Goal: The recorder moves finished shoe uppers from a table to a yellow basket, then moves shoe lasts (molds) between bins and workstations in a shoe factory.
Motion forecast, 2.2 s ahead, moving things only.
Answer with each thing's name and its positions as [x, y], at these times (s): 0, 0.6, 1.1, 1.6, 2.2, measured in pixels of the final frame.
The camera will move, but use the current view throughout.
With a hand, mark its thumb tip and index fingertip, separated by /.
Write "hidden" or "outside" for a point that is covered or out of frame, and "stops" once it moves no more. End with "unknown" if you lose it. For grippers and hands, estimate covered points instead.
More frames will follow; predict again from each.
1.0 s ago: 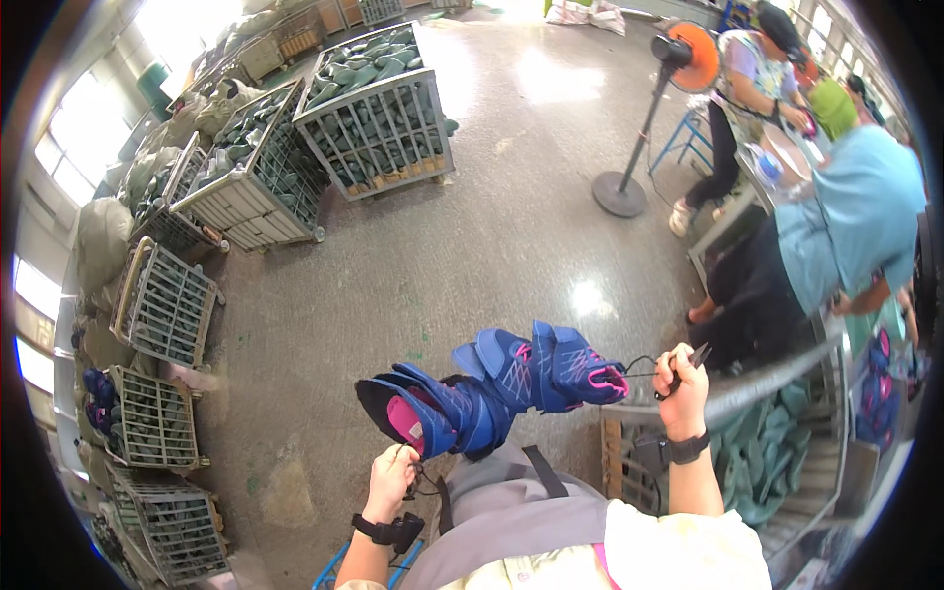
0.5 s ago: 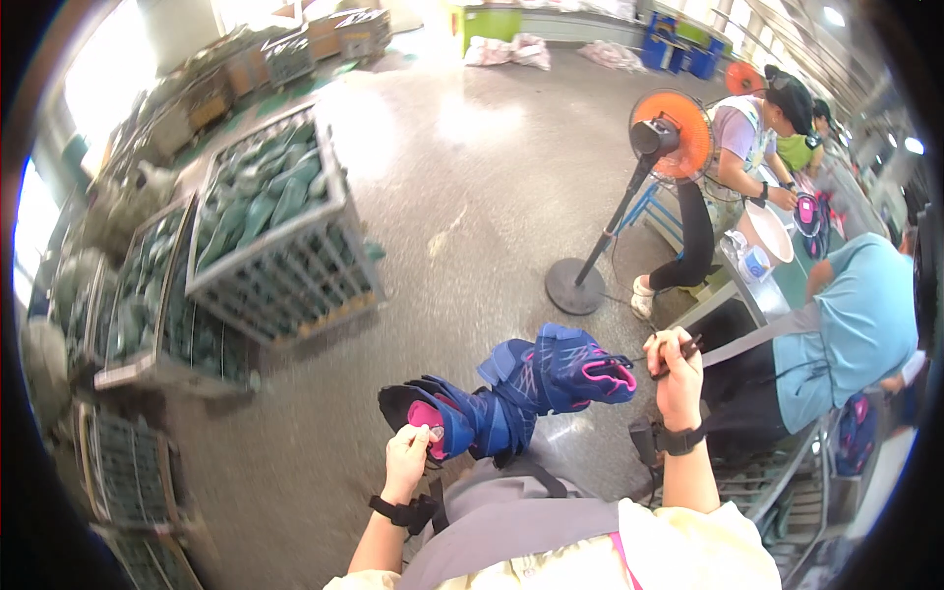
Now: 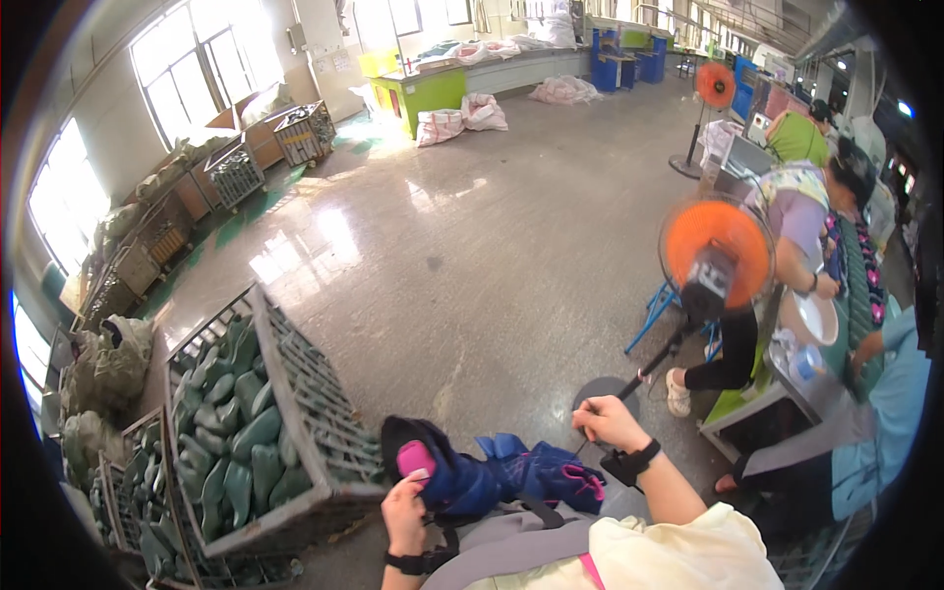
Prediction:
bundle of blue and pink shoe uppers: [494, 478] [509, 266] [564, 161] [683, 98] [794, 185]
left hand: [409, 483]/[421, 490] [443, 259]/[446, 271] [518, 140]/[520, 139] [668, 80]/[668, 84] [772, 175]/[775, 180]
right hand: [578, 417]/[582, 429] [535, 271]/[536, 276] [593, 194]/[593, 197] [719, 117]/[719, 118] [772, 197]/[774, 198]

